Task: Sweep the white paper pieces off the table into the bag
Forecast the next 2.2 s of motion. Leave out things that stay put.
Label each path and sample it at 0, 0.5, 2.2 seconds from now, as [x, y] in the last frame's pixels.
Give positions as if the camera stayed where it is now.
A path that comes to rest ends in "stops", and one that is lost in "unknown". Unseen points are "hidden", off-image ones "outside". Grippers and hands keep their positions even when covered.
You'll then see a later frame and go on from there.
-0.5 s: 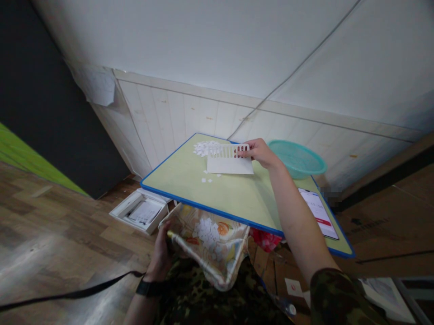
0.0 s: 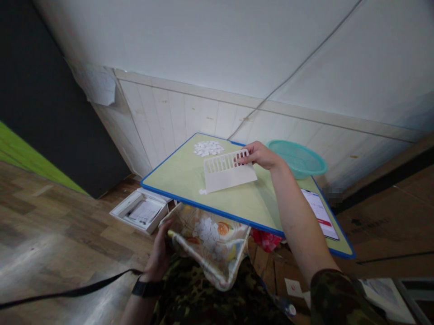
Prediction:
small bunch of white paper pieces: [203, 191] [202, 201] hidden

